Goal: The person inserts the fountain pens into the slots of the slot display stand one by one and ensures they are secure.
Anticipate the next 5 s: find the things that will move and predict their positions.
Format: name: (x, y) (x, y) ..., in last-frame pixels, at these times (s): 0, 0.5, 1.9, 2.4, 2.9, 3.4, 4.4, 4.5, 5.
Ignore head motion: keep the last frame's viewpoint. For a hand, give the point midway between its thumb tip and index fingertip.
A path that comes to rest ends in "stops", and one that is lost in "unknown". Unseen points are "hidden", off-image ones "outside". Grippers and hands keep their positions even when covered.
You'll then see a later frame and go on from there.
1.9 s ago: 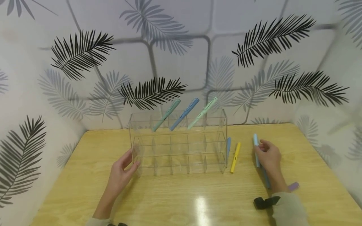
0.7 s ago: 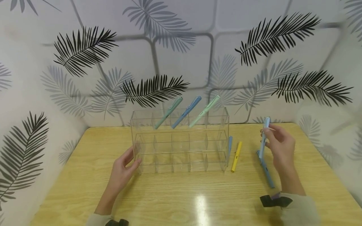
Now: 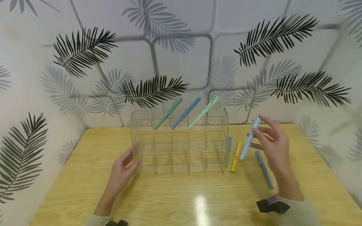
light blue fountain pen: (250, 138) (240, 139) (187, 127) (179, 129) (169, 137) stops
right hand: (251, 122) (243, 122) (197, 114) (189, 119) (179, 125) (179, 125) (188, 126) (192, 127) (217, 127)

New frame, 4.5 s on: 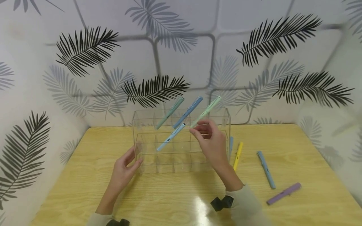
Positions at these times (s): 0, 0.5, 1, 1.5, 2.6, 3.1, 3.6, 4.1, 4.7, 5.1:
yellow fountain pen: (238, 157) (238, 157) (238, 157) (238, 157) (241, 157) (243, 152) (243, 143) (241, 138) (228, 135) (216, 128)
right hand: (194, 126) (219, 127) (234, 127) (237, 138) (235, 147) (237, 140) (239, 131) (240, 125) (231, 121) (223, 116)

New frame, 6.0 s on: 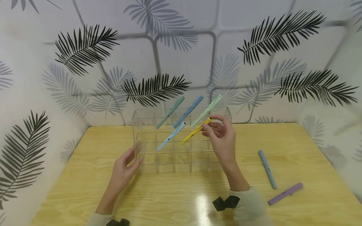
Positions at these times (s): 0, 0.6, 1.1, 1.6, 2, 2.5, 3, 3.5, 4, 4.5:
yellow fountain pen: (196, 131) (188, 136) stops
right hand: (205, 121) (198, 124) (198, 124) (201, 125) (205, 125) (224, 125) (235, 127) (232, 136) (231, 142) (230, 142)

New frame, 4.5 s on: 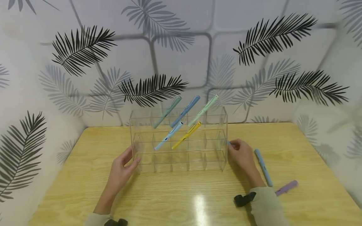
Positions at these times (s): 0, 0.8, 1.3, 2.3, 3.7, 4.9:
slate blue fountain pen: (233, 151) (247, 135) (248, 133) (231, 134) (211, 128) (203, 133)
right hand: (227, 142) (239, 127) (241, 120) (232, 119) (220, 118) (210, 123)

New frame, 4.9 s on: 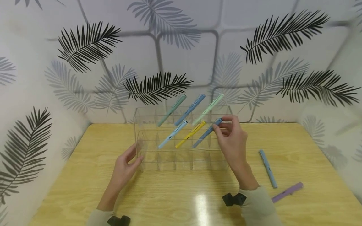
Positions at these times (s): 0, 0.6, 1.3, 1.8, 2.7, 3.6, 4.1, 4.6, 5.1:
slate blue fountain pen: (268, 169) (268, 169) (268, 169) (268, 169) (268, 169) (271, 168) (274, 165) (274, 157) (264, 156)
right hand: (215, 122) (217, 124) (224, 123) (240, 129) (258, 141) (257, 153) (260, 148) (260, 141) (256, 138)

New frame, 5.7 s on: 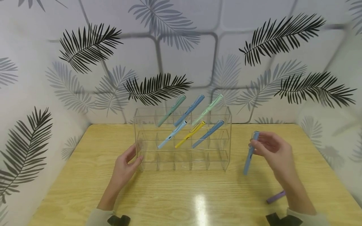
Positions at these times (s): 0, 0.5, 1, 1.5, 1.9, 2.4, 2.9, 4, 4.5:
slate blue fountain pen: (251, 153) (239, 148) (225, 141) (208, 137) (193, 140) (183, 147) (177, 152) (172, 156) (173, 156)
right hand: (249, 137) (242, 133) (230, 126) (216, 125) (203, 130) (193, 137) (186, 142) (183, 146) (184, 147)

